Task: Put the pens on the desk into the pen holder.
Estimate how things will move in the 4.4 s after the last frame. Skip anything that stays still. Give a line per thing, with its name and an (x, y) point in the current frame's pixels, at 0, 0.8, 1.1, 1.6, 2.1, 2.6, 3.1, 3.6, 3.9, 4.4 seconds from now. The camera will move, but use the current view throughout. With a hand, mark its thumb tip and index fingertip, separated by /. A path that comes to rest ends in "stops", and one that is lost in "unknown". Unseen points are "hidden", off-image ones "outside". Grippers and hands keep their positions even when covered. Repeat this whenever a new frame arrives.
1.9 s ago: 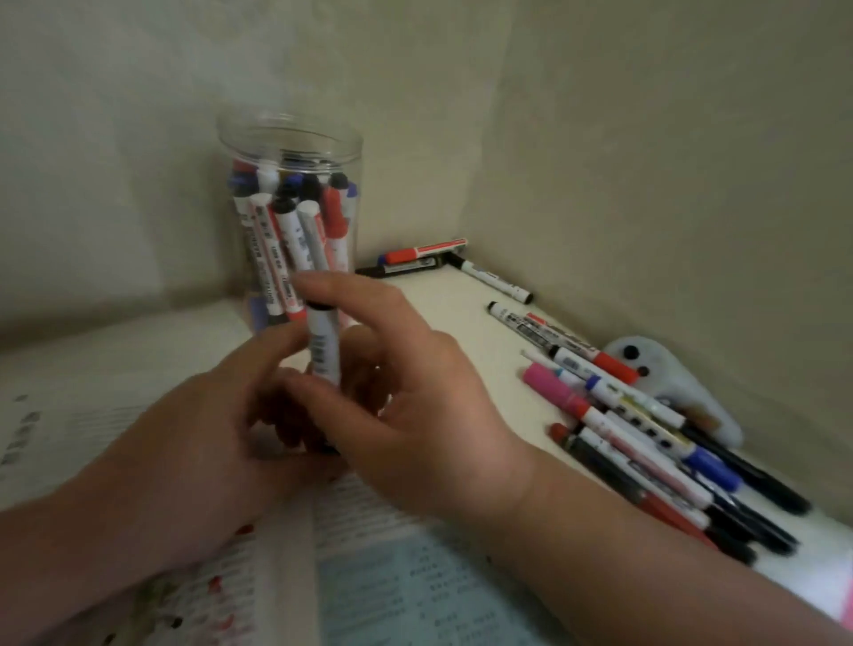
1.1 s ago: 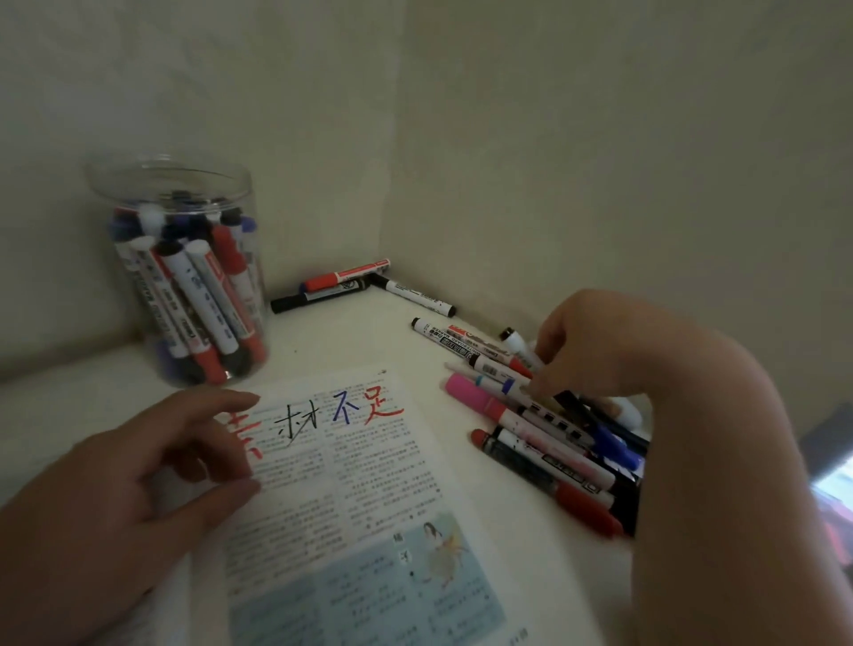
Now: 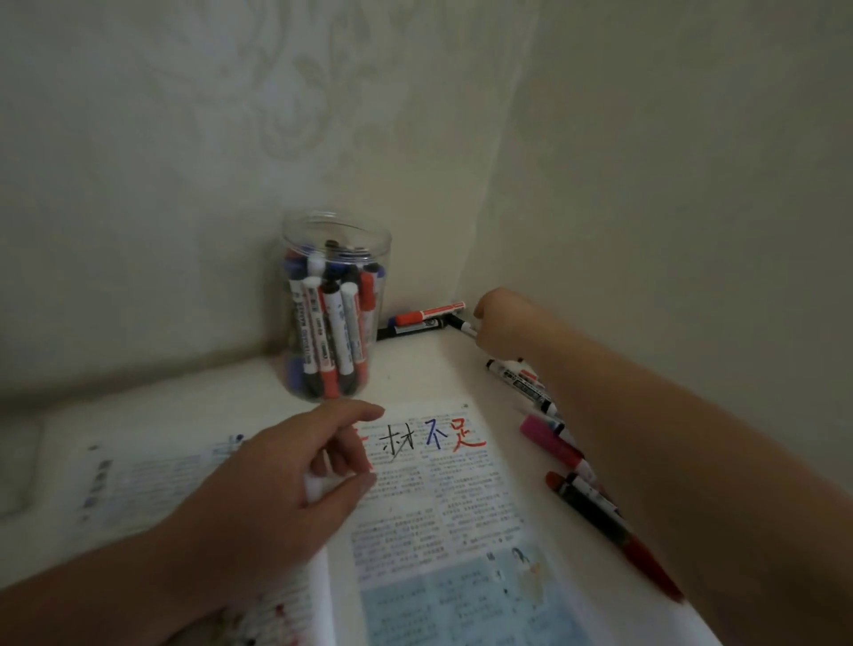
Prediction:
white marker with black cap: (472, 330) (390, 429) (381, 420) (382, 419) (436, 389) (421, 434) (417, 431) (423, 434) (436, 419) (430, 435)
left hand: (371, 486)/(389, 421) (381, 453)/(393, 417) (371, 436)/(396, 406) (383, 436)/(398, 429) (357, 431)/(374, 392) (336, 443)/(341, 372) (345, 463)/(359, 419) (346, 452)/(362, 412) (349, 454)/(362, 410) (337, 462)/(358, 413)
right hand: (481, 331)/(487, 326) (370, 426)/(386, 428) (362, 426)/(365, 419) (375, 414)/(379, 415) (418, 371)/(430, 388) (371, 475)/(376, 462) (375, 461)/(380, 467) (376, 475)/(382, 483) (386, 451)/(396, 457) (381, 476)/(391, 485)

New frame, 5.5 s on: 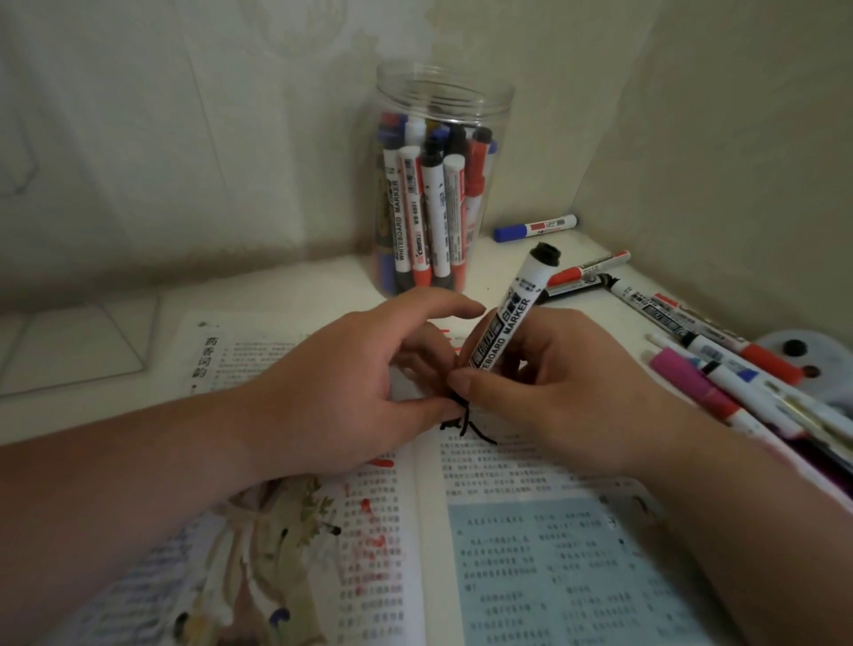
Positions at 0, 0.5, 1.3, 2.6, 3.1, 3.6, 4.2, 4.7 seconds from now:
clear plastic pen jar: (435, 182) (435, 182) (435, 182) (512, 223) (523, 259) (521, 244) (505, 200) (430, 187)
white marker with black cap: (504, 326) (480, 324) (479, 330) (695, 201) (579, 229) (546, 212) hidden hidden
left hand: (466, 407)/(489, 300) (464, 407)/(488, 283) (469, 389)/(478, 297) (475, 293)/(447, 170) (473, 296)/(469, 186) (483, 296)/(465, 175) (476, 283)/(437, 164) (470, 245)/(377, 166)
right hand: (447, 374)/(456, 376) (476, 322)/(504, 205) (460, 334)/(495, 201) (759, 182)/(789, 182) (627, 213)/(629, 209) (641, 226)/(616, 163) (617, 268)/(681, 122) (555, 319)/(510, 266)

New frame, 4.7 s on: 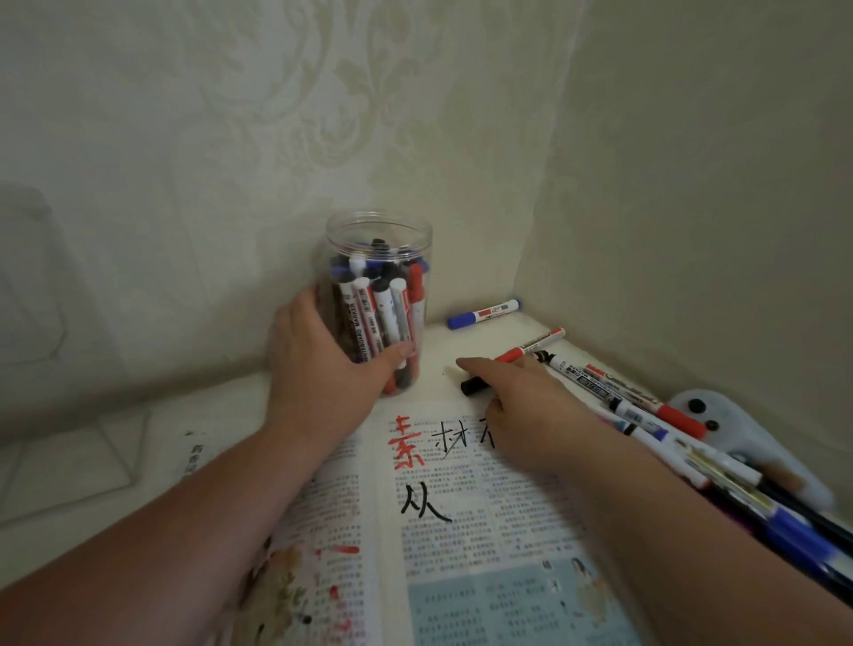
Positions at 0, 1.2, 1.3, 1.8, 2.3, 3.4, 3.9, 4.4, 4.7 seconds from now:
all-black marker: (500, 374) (435, 389) (440, 372) (496, 368) (524, 405) (512, 410) (512, 423) (509, 414) (502, 427)
left hand: (415, 346)/(337, 288) (440, 356)/(457, 371) (442, 377)/(457, 352) (473, 392)/(496, 390) (420, 395)/(447, 368) (448, 409)/(460, 396) (460, 421)/(467, 390) (456, 439)/(467, 396) (455, 439)/(466, 392)
right hand: (497, 398)/(456, 355) (445, 397)/(428, 333) (452, 399)/(435, 334) (470, 376)/(460, 360) (493, 425)/(489, 425) (471, 446)/(479, 455) (473, 462)/(482, 466) (471, 455)/(481, 460) (469, 467)/(479, 473)

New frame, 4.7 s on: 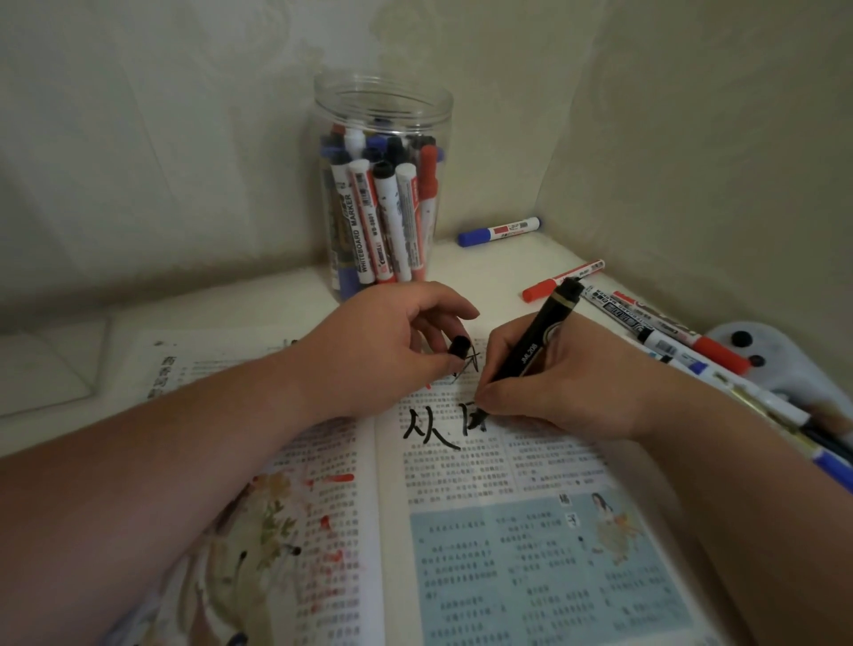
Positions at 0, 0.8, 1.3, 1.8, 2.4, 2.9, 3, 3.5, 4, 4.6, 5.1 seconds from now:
clear plastic pen jar: (381, 188) (381, 188) (381, 188) (381, 188) (381, 188) (458, 225) (465, 242) (462, 264) (459, 268) (463, 266) (466, 242)
all-black marker: (528, 349) (513, 311) (501, 307) (499, 313) (503, 309) (684, 202) (626, 220) (633, 240) (570, 240) (571, 225) hidden
left hand: (465, 363)/(484, 310) (489, 385)/(498, 322) (490, 386)/(497, 318) (490, 380)/(488, 358) (394, 243)/(313, 186) (410, 287)/(389, 177) (411, 295)/(399, 191) (420, 301)/(390, 194) (404, 304)/(390, 197) (407, 304)/(393, 190) (428, 305)/(384, 188)
right hand: (481, 394)/(493, 401) (461, 315)/(482, 330) (484, 296)/(512, 216) (478, 297)/(501, 225) (488, 293)/(514, 189) (691, 172)/(655, 148) (645, 204)/(606, 208) (648, 241)/(634, 237) (582, 242)/(580, 238) (615, 218)/(627, 203) (623, 203)/(602, 165)

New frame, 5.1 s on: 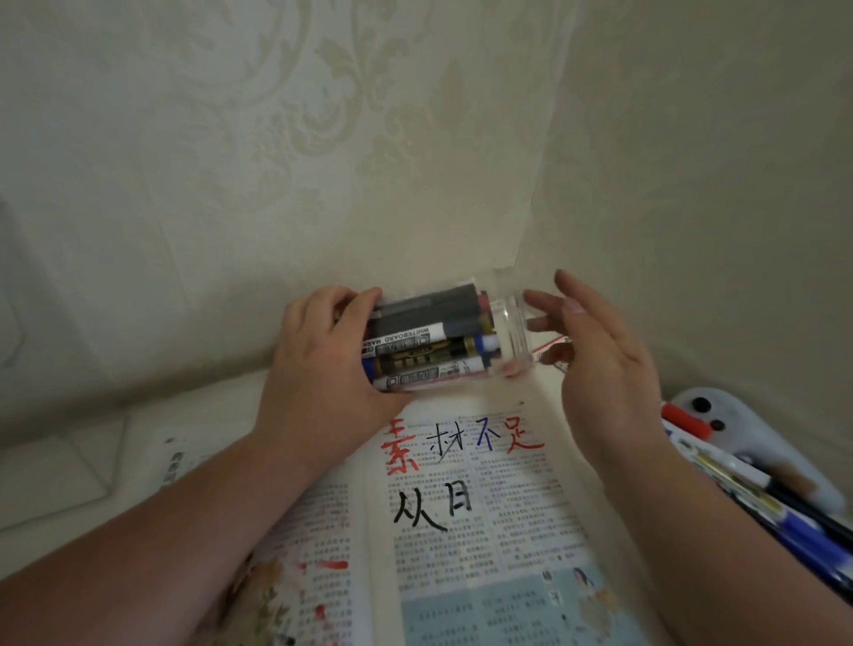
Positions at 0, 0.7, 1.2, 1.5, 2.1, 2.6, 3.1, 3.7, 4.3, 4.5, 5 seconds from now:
clear plastic pen jar: (443, 336) (353, 301) stops
white and red marker with red cap: (546, 349) (519, 351) (442, 351) (494, 368) (503, 387) (520, 404) (535, 411) (528, 414) (525, 425) (530, 420) (537, 417)
left hand: (414, 390)/(371, 292) (365, 311)/(277, 261) (444, 346)/(468, 399) (455, 368)/(460, 406) (478, 397)/(492, 400) (436, 377)/(447, 397) (437, 401)/(452, 401) (462, 416)/(459, 394) (470, 425)/(475, 416) (470, 414)/(480, 410) (464, 422)/(464, 402)
right hand: (569, 301)/(550, 270) (506, 384)/(497, 355) (435, 438)/(414, 423) (470, 424)/(499, 442) (472, 374)/(493, 384) (517, 401)/(495, 410) (490, 454)/(490, 451) (481, 449)/(502, 454) (481, 462)/(496, 464) (482, 461)/(501, 459) (496, 457)/(514, 459)

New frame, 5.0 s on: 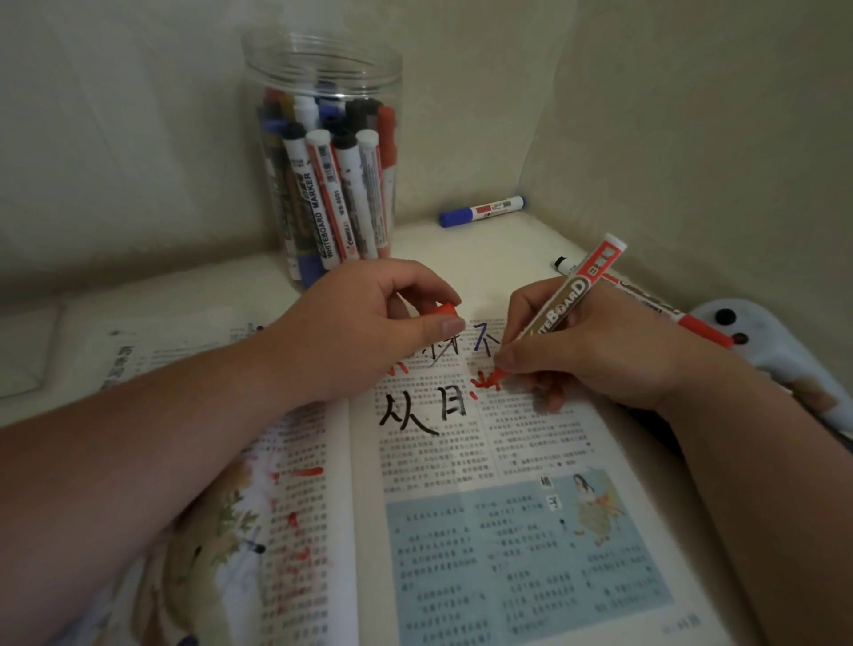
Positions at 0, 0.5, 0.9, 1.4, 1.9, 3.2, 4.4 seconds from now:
clear plastic pen jar: (329, 162) (329, 162) (329, 162) (329, 162) (329, 162) (329, 162) (431, 233)
white and red marker with red cap: (557, 309) (552, 320) (551, 314) (593, 238) (516, 286) (481, 279) (573, 196)
left hand: (462, 322)/(463, 300) (457, 317)/(454, 298) (459, 319)/(451, 295) (485, 368)/(487, 341) (488, 370)/(490, 358) (284, 67)/outside (375, 279)/(374, 170)
right hand: (496, 362)/(517, 364) (483, 388)/(507, 377) (491, 369)/(518, 367) (527, 269)/(524, 288) (459, 310)/(480, 329) (460, 284)/(484, 210) (627, 198)/(633, 207)

